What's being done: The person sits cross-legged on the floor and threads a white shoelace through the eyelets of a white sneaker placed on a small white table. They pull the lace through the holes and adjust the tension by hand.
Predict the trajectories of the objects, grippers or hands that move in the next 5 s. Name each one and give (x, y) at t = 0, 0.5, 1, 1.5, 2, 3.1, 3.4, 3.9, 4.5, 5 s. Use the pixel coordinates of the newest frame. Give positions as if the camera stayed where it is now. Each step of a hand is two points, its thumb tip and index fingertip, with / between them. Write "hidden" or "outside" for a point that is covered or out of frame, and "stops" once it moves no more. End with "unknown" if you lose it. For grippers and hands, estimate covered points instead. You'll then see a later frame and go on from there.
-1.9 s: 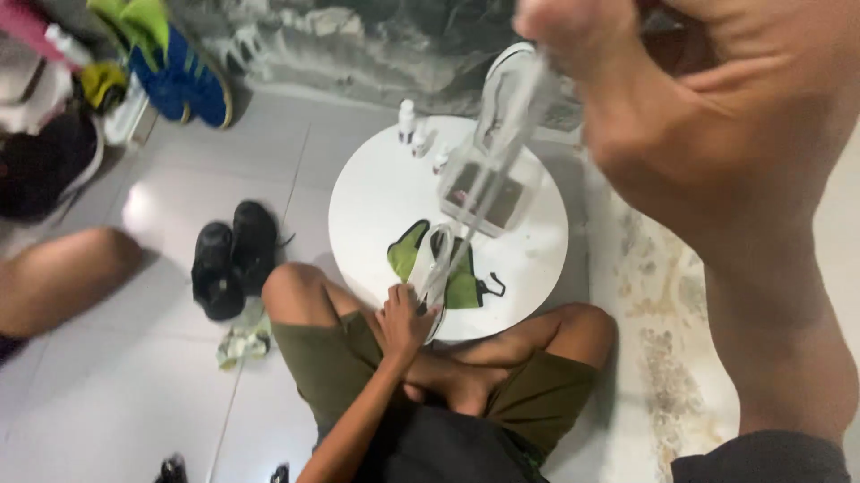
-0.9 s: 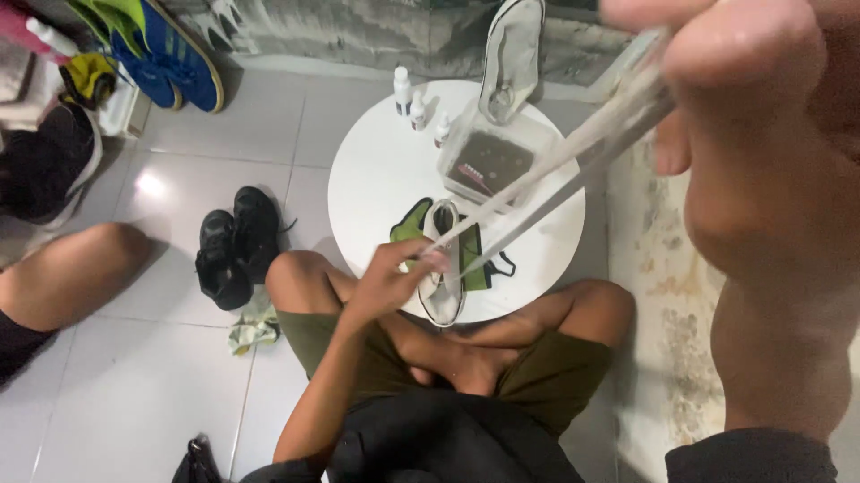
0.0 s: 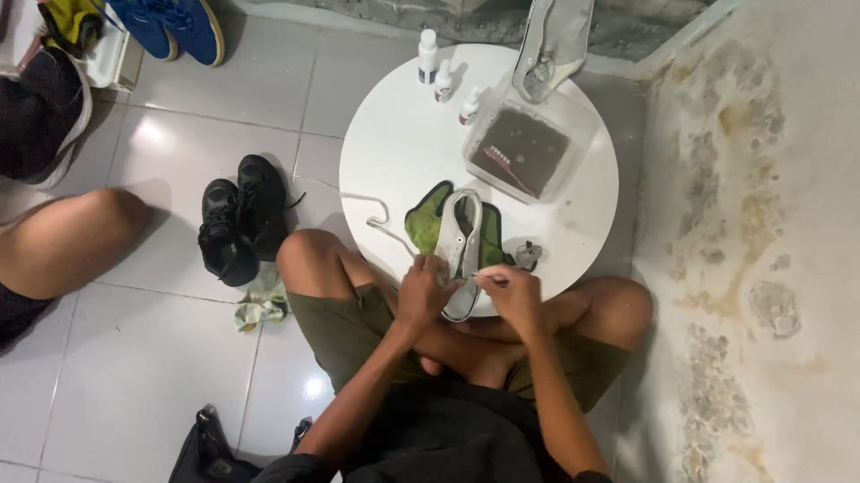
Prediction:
white sneaker: (460, 250) (458, 245) (461, 252) (464, 260) (462, 257) (466, 264) (466, 268) (466, 266) (480, 274) (473, 272)
white shoelace: (410, 248) (407, 245) (406, 247) (407, 251) (403, 246) (337, 205) (364, 212) (397, 241) (369, 307) (382, 318)
left hand: (463, 284)/(441, 264) (436, 271)/(437, 265) (436, 277)/(443, 276) (435, 279)/(442, 270) (440, 268)/(442, 263) (140, 118)/(123, 112) (235, 128)/(229, 127) (434, 290)/(431, 280) (159, 356)/(157, 364) (288, 342)/(280, 349)
right hand: (478, 277)/(480, 270) (447, 273)/(445, 269) (450, 274)/(449, 277) (450, 271)/(449, 278) (449, 270)/(451, 264) (477, 295)/(472, 274) (472, 293)/(475, 280) (474, 271)/(464, 264) (497, 279)/(483, 282) (472, 295)/(470, 280)

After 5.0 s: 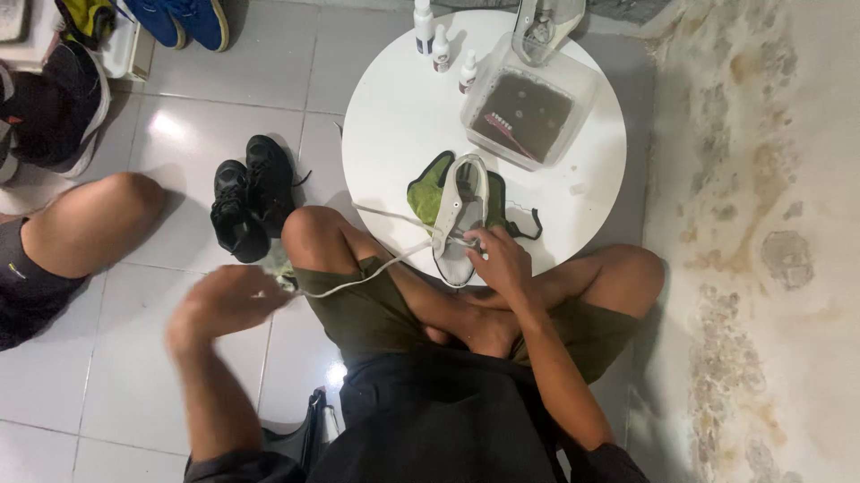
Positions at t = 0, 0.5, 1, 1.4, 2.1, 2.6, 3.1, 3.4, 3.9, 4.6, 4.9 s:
white shoelace: (376, 272) (344, 279) (329, 285) (330, 283) (328, 282) (335, 283) (332, 281) (331, 284) (327, 287) stops
left hand: (284, 293)/(277, 301) (438, 232)/(441, 216) (429, 235)/(426, 231) (426, 234)/(424, 232) (428, 230)/(432, 231) (432, 234)/(425, 242) (442, 231)/(431, 237) (439, 230)/(424, 238) (447, 234)/(440, 233) (430, 234)/(428, 228) (431, 234)/(431, 229)
right hand: (469, 253)/(467, 238) (470, 250)/(479, 237) (472, 244)/(470, 235) (469, 245)/(473, 235) (464, 240)/(461, 233) (452, 238)/(453, 233) (444, 235)/(449, 232) (448, 231)/(453, 238) (443, 233)/(453, 241) (451, 235)/(457, 232) (446, 236)/(448, 224)

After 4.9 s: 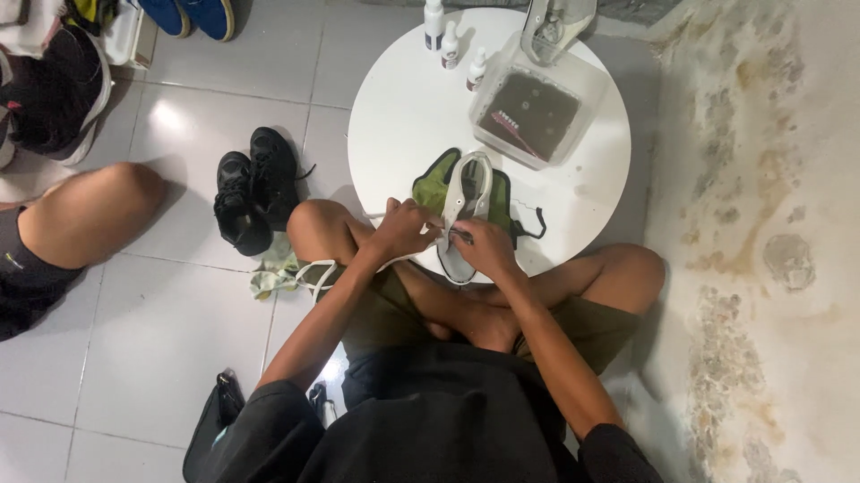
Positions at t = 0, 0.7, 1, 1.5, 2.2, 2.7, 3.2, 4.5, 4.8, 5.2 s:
white shoelace: (327, 283) (327, 285) (327, 283) (334, 284) (335, 283) (336, 281) (340, 280) (388, 263) stops
left hand: (437, 232)/(437, 228) (443, 236)/(441, 240) (437, 223)/(434, 218) (450, 233)/(448, 230) (445, 233)/(440, 231) (446, 231)/(437, 228) (445, 230)/(441, 221) (481, 244)/(476, 242) stops
right hand: (452, 234)/(454, 223) (453, 237)/(459, 238) (476, 241)/(467, 226) (472, 245)/(472, 238) (471, 246)/(472, 235) (484, 244)/(487, 242) (476, 244)/(479, 240) (483, 236)/(482, 236) (484, 236)/(483, 238) (483, 236)/(476, 229)

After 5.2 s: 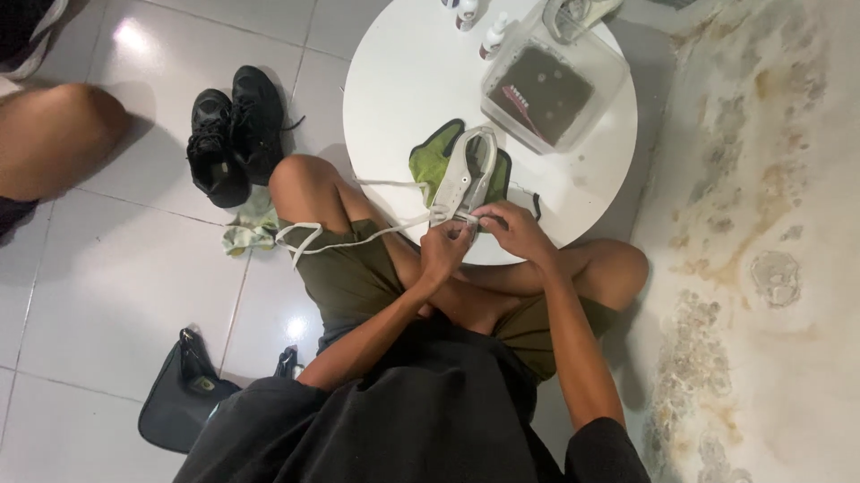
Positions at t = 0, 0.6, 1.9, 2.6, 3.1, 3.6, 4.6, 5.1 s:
white shoelace: (374, 237) (377, 233) (364, 240) (361, 242) (316, 287) (415, 267) (516, 277) (570, 312)
left hand: (469, 228)/(468, 226) (459, 236)/(460, 221) (423, 225)/(425, 218) (297, 264)/(295, 273) (133, 379)/(162, 386) (403, 231)/(400, 214) (369, 222)/(370, 214) (396, 234)/(405, 220)
right hand: (479, 218)/(473, 211) (476, 224)/(475, 218) (468, 232)/(476, 216) (470, 234)/(481, 218) (421, 270)/(430, 246) (431, 288)/(422, 275) (658, 337)/(663, 314) (771, 388)/(782, 429)

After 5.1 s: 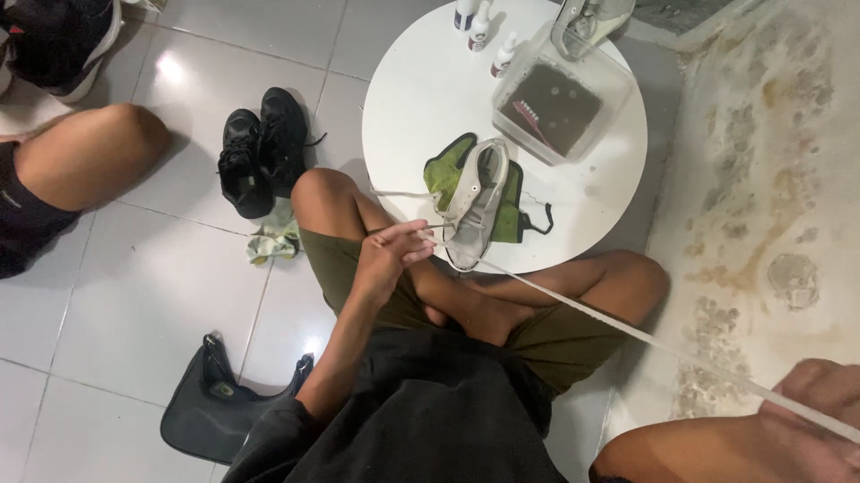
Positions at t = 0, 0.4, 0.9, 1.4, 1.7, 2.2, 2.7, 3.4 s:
white shoelace: (591, 311) (573, 354) (569, 346) (533, 292) (488, 249) (477, 224) (485, 221) (433, 196)
left hand: (419, 237)/(428, 224) (430, 270)/(436, 274) (437, 292)/(437, 295) (458, 295)/(468, 271) (498, 256)/(507, 234) (475, 220)/(477, 216) (480, 226)/(481, 221) (489, 228)/(479, 225)
right hand: (804, 389)/(819, 432) (843, 454)/outside (851, 480)/(821, 452) (650, 299)/(653, 307) (498, 253)/(486, 248) (497, 229)/(498, 225) (497, 221)/(497, 225) (497, 229)/(494, 220)

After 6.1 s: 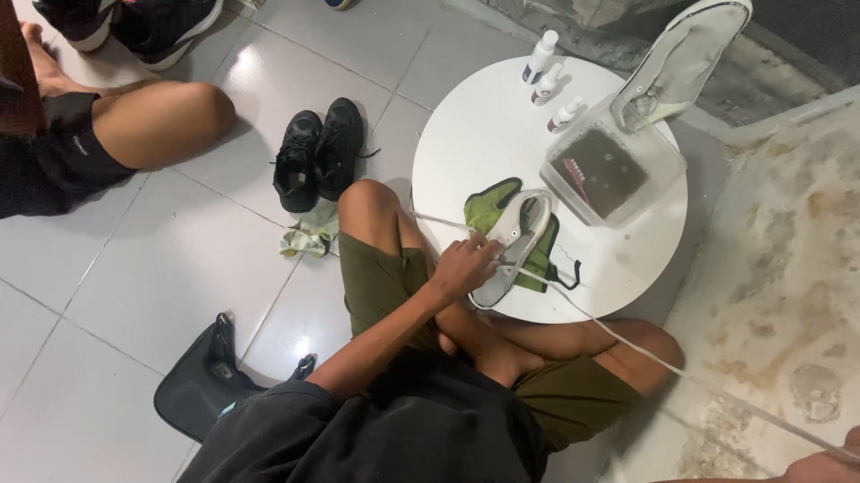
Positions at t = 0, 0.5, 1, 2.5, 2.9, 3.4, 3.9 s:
white shoelace: hidden hidden (599, 321) (551, 295) (543, 289) (516, 273) (511, 275)
left hand: (496, 263)/(497, 250) (495, 264)/(497, 250) (493, 262)/(495, 247) (485, 262)/(480, 248) stops

